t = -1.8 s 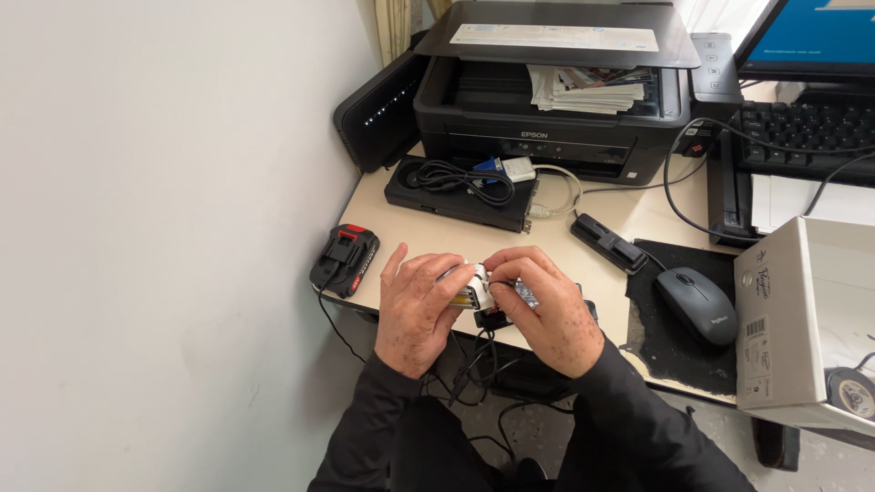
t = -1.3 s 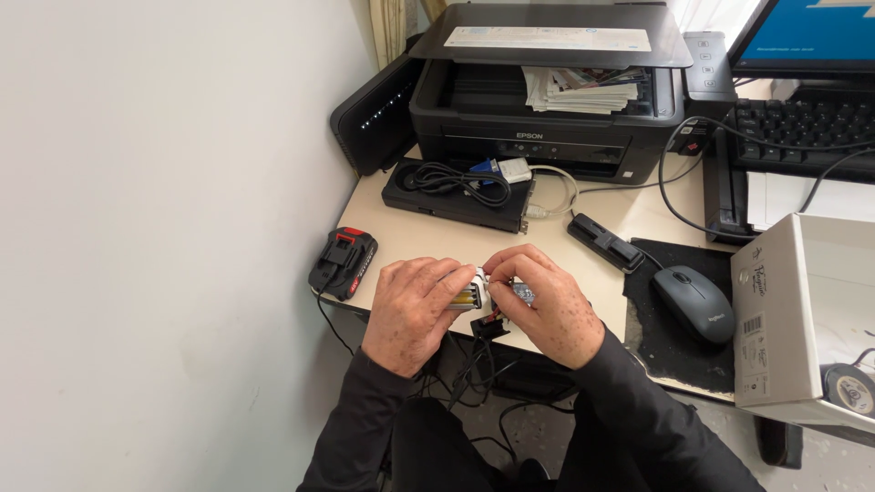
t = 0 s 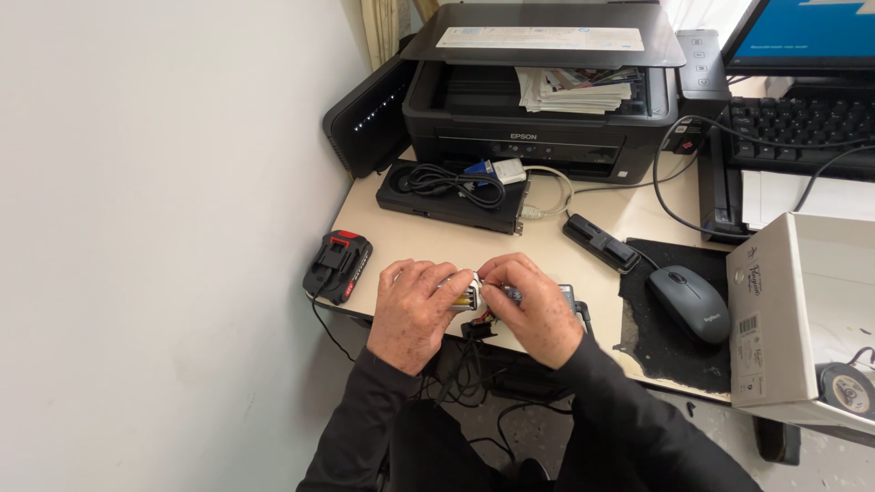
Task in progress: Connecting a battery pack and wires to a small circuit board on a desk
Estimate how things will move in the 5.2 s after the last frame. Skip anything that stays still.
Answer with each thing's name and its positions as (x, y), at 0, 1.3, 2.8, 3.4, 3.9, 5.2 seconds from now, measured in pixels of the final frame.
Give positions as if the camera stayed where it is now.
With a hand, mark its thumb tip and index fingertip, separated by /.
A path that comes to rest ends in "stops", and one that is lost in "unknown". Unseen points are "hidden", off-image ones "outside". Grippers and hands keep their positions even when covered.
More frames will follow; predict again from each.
white-taped battery pack: (465, 292) (446, 294) (448, 291) (454, 296) (456, 297) (461, 300)
left hand: (466, 303)/(472, 271) (463, 313)/(461, 273) (461, 304)/(456, 267) (461, 306)/(455, 273) (459, 303)/(460, 276) (467, 309)/(467, 276)
right hand: (485, 289)/(489, 291) (479, 317)/(485, 311) (483, 301)/(474, 293) (482, 294)/(485, 288) (480, 295)/(484, 294) (483, 297)/(489, 297)

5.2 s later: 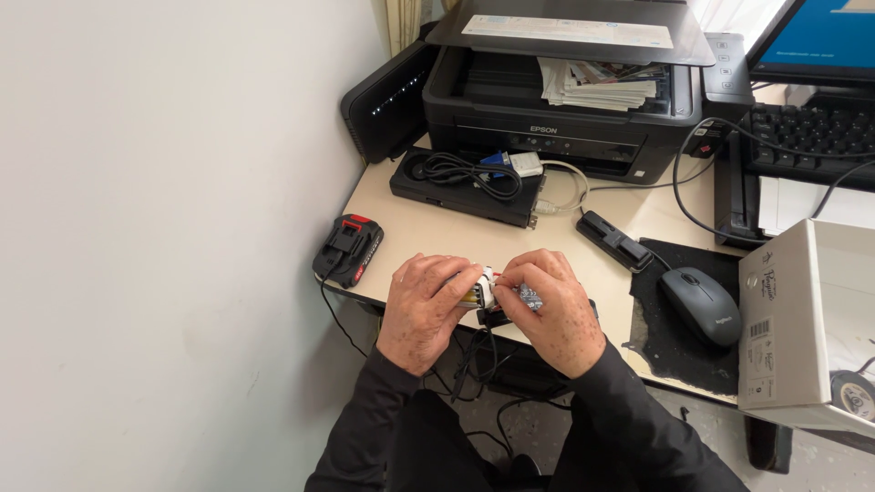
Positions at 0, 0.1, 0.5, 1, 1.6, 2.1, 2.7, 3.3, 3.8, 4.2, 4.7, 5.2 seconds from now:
right hand: (497, 288)/(503, 288) (500, 287)/(504, 289) (500, 290)/(506, 292) (499, 290)/(507, 296) (497, 295)/(505, 298) (496, 292)/(503, 297) (500, 295)/(504, 298) (501, 297)/(507, 300) (501, 299)/(507, 302) (506, 290)/(501, 292) (518, 273)/(512, 277) (497, 291)/(493, 291)

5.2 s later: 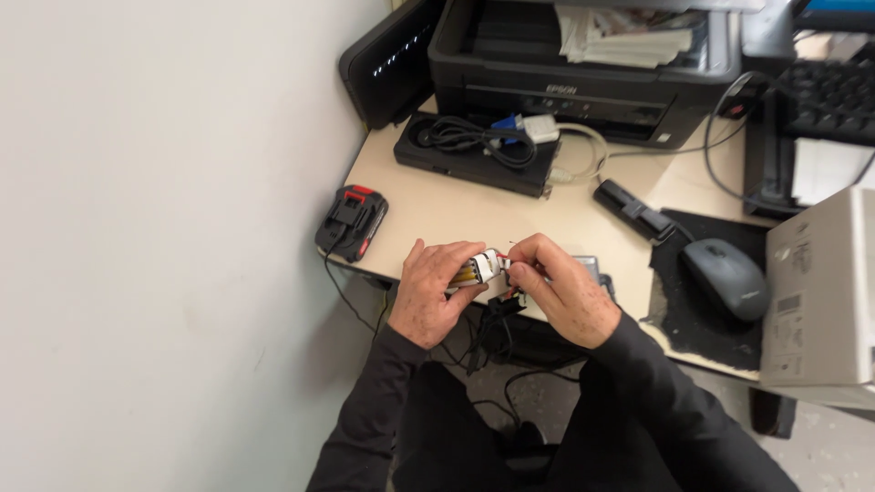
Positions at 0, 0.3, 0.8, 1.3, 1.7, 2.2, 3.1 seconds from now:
white-taped battery pack: (474, 269) (453, 321) (441, 354) (463, 346) (462, 338) (468, 324) (477, 313)
left hand: (491, 292)/(482, 246) (465, 338)/(457, 293) (441, 360)/(442, 330) (459, 346)/(461, 321) (463, 337)/(469, 316) (467, 311)/(486, 306) (468, 309)/(486, 293)
right hand: (508, 267)/(503, 267) (487, 331)/(482, 329) (471, 363)/(472, 355) (486, 350)/(490, 345) (492, 339)/(501, 342) (504, 328)/(511, 331) (506, 320)/(512, 316)

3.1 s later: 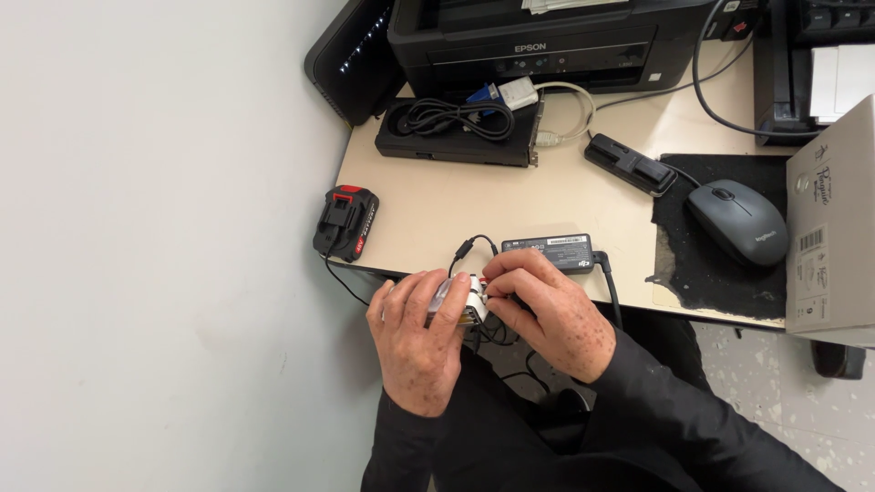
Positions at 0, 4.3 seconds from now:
white-taped battery pack: (461, 298) (433, 238)
left hand: (453, 295)/(464, 277) (442, 241)/(425, 217)
right hand: (491, 301)/(496, 296) (583, 389)/(566, 339)

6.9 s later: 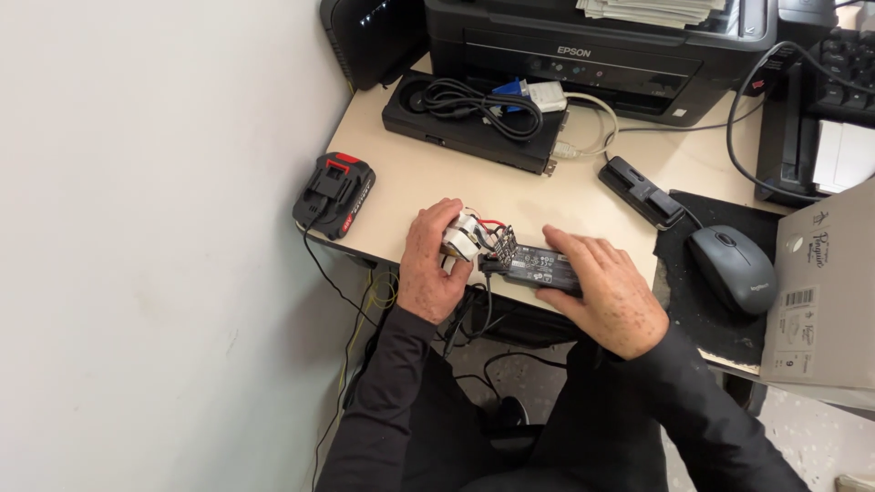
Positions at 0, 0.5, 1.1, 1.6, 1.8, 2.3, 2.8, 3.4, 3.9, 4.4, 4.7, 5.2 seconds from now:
white-taped battery pack: (461, 239) (440, 220) (437, 215) (429, 208) stops
small circuit board with wires: (503, 245) (473, 199) (470, 192) (461, 198) (465, 196) (464, 198) (456, 196) (462, 194) (456, 196) (459, 197) (459, 201) (464, 192)
black power adapter with cable: (547, 269) (541, 230) (535, 213) (540, 231) (544, 236) (516, 235) stops
left hand: (467, 250)/(459, 207) (463, 226)/(436, 194) (465, 224)/(434, 194) (445, 231)/(409, 185) (377, 275)/(365, 259) (452, 263)/(438, 245) (459, 223)/(457, 221) (460, 221)/(464, 222) (455, 221)/(462, 227) (461, 223)/(462, 228) (449, 234)/(450, 226) (454, 213)/(420, 178)
right hand: (542, 297)/(545, 229) (535, 256)/(535, 205) (523, 242)/(521, 186) (528, 259)/(535, 189) (537, 263)/(557, 191) (489, 238)/(484, 193) (480, 232)/(473, 215) (485, 224)/(480, 218) (482, 225)/(481, 212) (486, 222)/(481, 221) (489, 218)/(481, 220) (495, 213)/(488, 205)

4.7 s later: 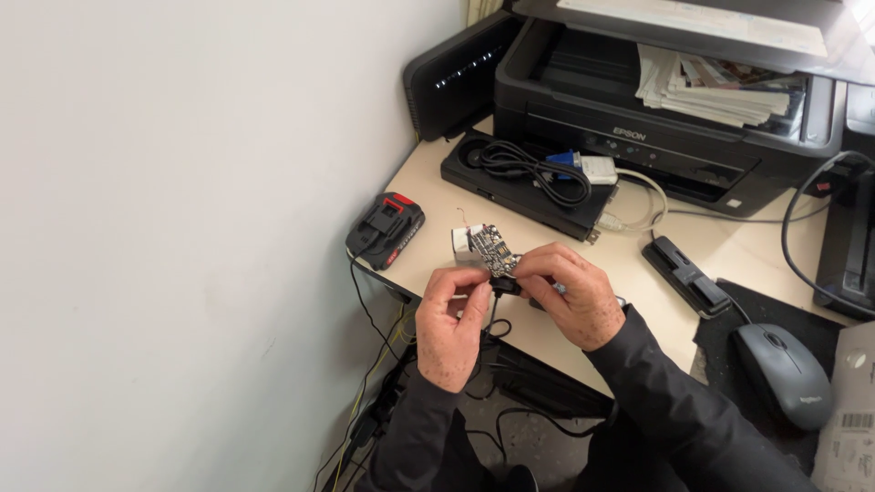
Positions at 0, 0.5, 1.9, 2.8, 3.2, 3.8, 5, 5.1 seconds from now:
white-taped battery pack: (466, 247) (464, 251) (475, 265) (472, 267) (466, 270) (461, 269) (456, 275) (458, 276)
small circuit board with wires: (495, 251) (502, 244) (511, 249) (518, 249) (507, 262) (496, 263) (509, 267) (511, 268)
left hand: (481, 282)/(483, 274) (488, 262)/(462, 225) (487, 268)/(468, 250) (498, 274)/(472, 245) (488, 274)/(468, 240) (469, 282)/(452, 241) (449, 279)/(442, 243) (442, 277)/(442, 243)
right hand: (521, 273)/(513, 273) (528, 269)/(522, 260) (478, 263)/(477, 226) (485, 248)/(483, 240) (476, 252)/(473, 249) (497, 247)/(492, 250) (494, 255)/(486, 263) (496, 253)/(488, 262)

